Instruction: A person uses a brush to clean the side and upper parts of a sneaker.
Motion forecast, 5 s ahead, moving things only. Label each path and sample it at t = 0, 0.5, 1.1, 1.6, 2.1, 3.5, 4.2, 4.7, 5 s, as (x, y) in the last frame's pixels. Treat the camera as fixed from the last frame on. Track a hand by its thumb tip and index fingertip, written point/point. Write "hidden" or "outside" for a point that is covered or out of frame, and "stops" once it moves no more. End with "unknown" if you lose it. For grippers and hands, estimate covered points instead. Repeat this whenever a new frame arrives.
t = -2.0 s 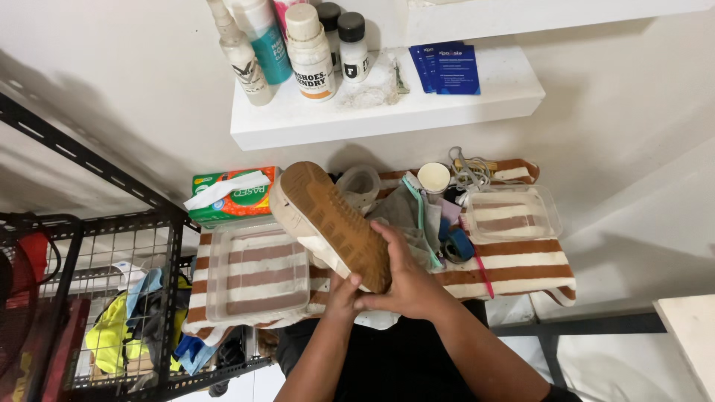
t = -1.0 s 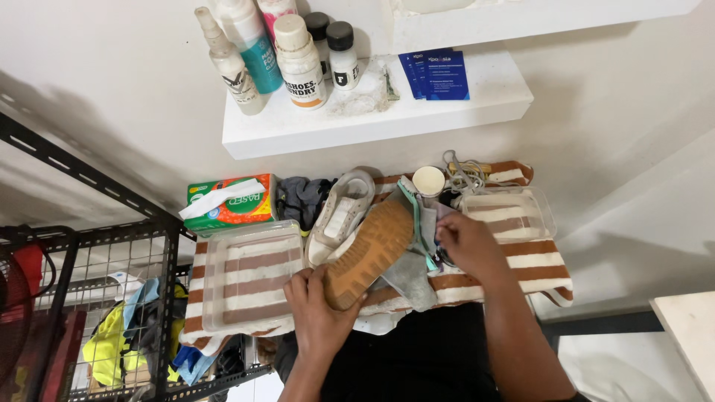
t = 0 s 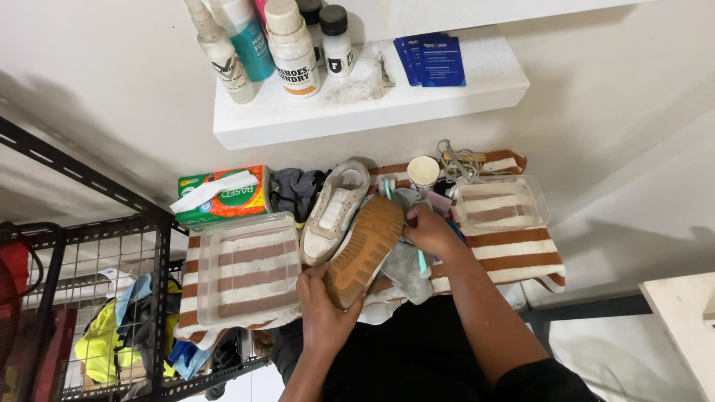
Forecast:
beige sneaker with gum sole: (363, 250) (365, 248) (375, 241) (381, 235) (385, 235) stops
mint green long-handled brush: (411, 232) (440, 214) (522, 229) (514, 234) (521, 252) (452, 273) (442, 271) (438, 275) (438, 263)
left hand: (363, 298)/(329, 272) (364, 299)/(331, 272) (382, 293)/(347, 257) (391, 284)/(356, 249) (395, 285)/(361, 253) (387, 291)/(372, 248) (385, 290)/(371, 248) (382, 291)/(368, 250) (379, 292)/(367, 251)
right hand: (405, 236)/(410, 223) (440, 227)/(435, 216) (526, 237)/(516, 229) (512, 241)/(513, 233) (492, 240)/(502, 246) (406, 272)/(415, 277) (395, 273)/(397, 277) (395, 282)/(398, 283) (402, 267)/(404, 266)

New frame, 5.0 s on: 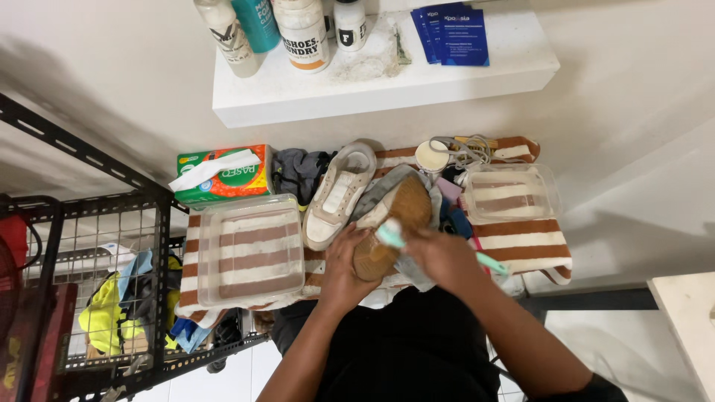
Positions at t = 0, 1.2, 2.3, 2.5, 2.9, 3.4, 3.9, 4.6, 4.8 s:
beige sneaker with gum sole: (392, 226) (390, 213) (393, 210) (393, 208) (391, 216) (392, 218) (397, 208) stops
mint green long-handled brush: (442, 251) (447, 217) (424, 223) (425, 221) (469, 202) (580, 218) (467, 217) (465, 212) (442, 223)
left hand: (380, 278)/(370, 237) (391, 267)/(371, 223) (393, 270)/(382, 220) (394, 271)/(383, 222) (396, 272)/(381, 225) (397, 270)/(347, 228) (391, 270)/(378, 220) stops
right hand: (405, 255)/(408, 253) (397, 255)/(404, 238) (376, 277)/(382, 259) (382, 266)/(388, 247) (412, 232)/(422, 216) (507, 213)/(517, 211) (409, 256)/(420, 239) (412, 244)/(424, 230) (394, 268)/(407, 255)

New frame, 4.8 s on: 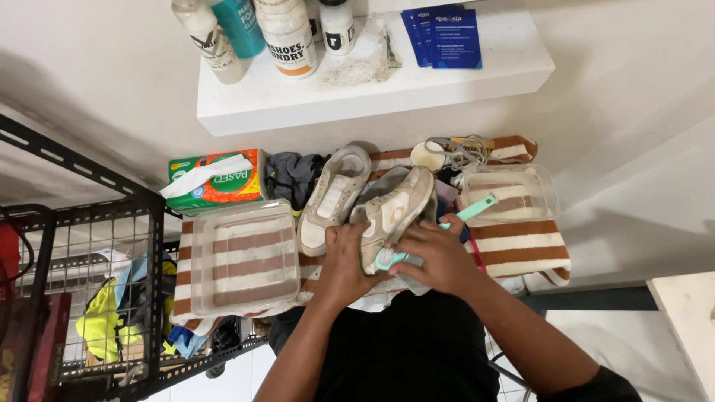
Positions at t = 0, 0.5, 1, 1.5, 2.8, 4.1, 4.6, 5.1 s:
mint green long-handled brush: (437, 230) (434, 233) (442, 222) (460, 202) (467, 194) (432, 230) (446, 220) (465, 197)
left hand: (385, 282)/(370, 231) (391, 282)/(369, 224) (396, 279)/(364, 218) (396, 283)/(366, 223) (394, 283)/(365, 226) (385, 284)/(373, 228) (392, 278)/(368, 222) (390, 279)/(370, 229)
right hand: (389, 276)/(402, 262) (384, 275)/(397, 261) (387, 263)/(400, 251) (400, 236)/(414, 224) (409, 224)/(422, 213) (386, 278)/(401, 263) (393, 266)/(406, 251) (413, 228)/(426, 216)

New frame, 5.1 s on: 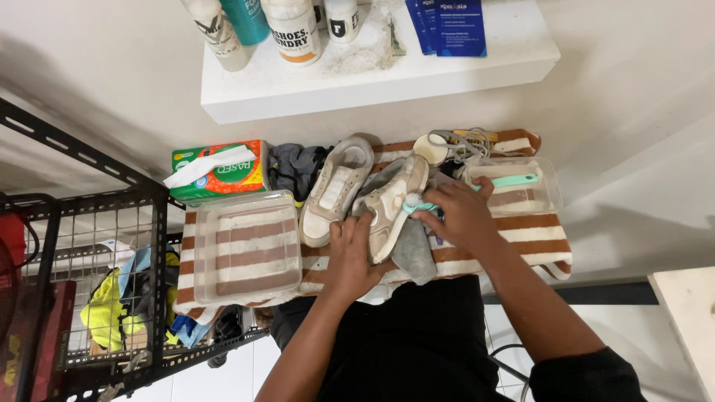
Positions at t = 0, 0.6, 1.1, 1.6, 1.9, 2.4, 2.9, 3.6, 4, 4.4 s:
mint green long-handled brush: (470, 191) (463, 192) (473, 195) (467, 203) (479, 183) (436, 226) (456, 219) (456, 204) (448, 215) (436, 218)
right hand: (418, 221)/(430, 210) (406, 226)/(420, 215) (416, 228)/(427, 213) (411, 244)/(424, 234) (423, 219)/(435, 207) (388, 279)/(400, 264) (402, 265)/(411, 254) (405, 257)/(418, 246) (400, 262)/(415, 254) (397, 267)/(407, 256)

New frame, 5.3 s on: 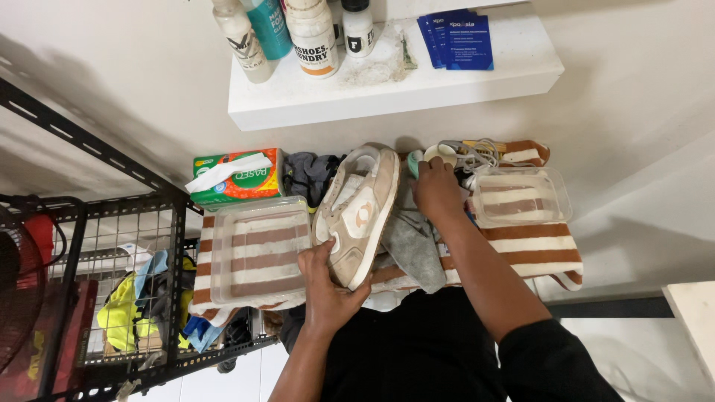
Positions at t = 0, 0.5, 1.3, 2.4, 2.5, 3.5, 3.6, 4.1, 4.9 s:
beige sneaker with gum sole: (362, 217) (371, 218) (386, 215) (387, 212) (385, 212) (383, 218) (382, 220) (373, 207) (387, 218)
mint green long-handled brush: (425, 184) (424, 194) (424, 194) (424, 194) (424, 194) (424, 194) (424, 194) (424, 194) (447, 194)
gray cleaning cloth: (411, 243) (412, 221) (409, 229) (403, 226) (403, 223) (407, 234) (406, 233) (412, 252) (418, 250)
left hand: (368, 279)/(335, 245) (371, 280)/(350, 241) (383, 274)/(369, 230) (382, 280)/(366, 230) (382, 276)/(365, 230) (379, 278)/(362, 239) (383, 275)/(362, 244) (378, 273)/(347, 253) (383, 282)/(355, 251)
right hand: (415, 188)/(421, 175) (437, 204)/(435, 197) (394, 249)/(390, 250) (379, 276)/(381, 276) (384, 268)/(384, 267) (377, 292)/(380, 290) (388, 291)/(389, 293) (420, 224)/(409, 232) (441, 203)/(440, 189)

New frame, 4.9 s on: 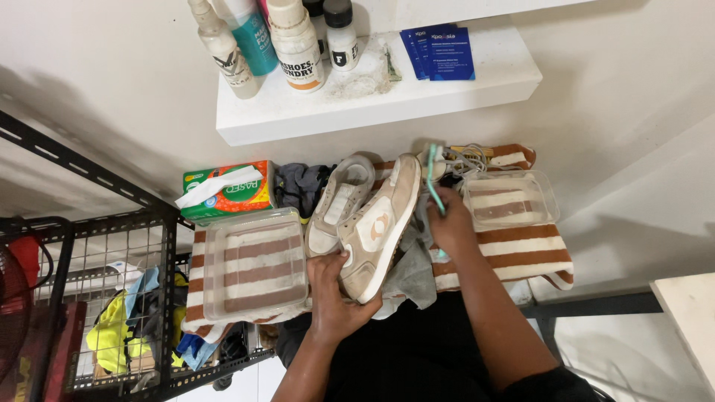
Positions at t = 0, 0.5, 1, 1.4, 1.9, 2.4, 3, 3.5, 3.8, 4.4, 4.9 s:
mint green long-handled brush: (437, 201) (546, 227) (538, 232) (544, 221) (549, 235) (551, 195) (478, 175) (475, 168) (464, 177) (453, 184) (467, 181)
left hand: (377, 292)/(347, 263) (376, 295)/(360, 250) (367, 299)/(346, 261) (382, 283)/(364, 239) (379, 287)/(368, 239) (380, 277)/(377, 229) stops
right hand: (431, 210)/(430, 197) (548, 235)/(533, 224) (541, 240)/(531, 237) (537, 228)/(533, 216) (524, 231)/(529, 236) (505, 202)/(499, 196) (432, 219)/(435, 199) (430, 216)/(433, 193) (419, 229)/(425, 207) (413, 245)/(414, 218) (420, 235)/(424, 209)

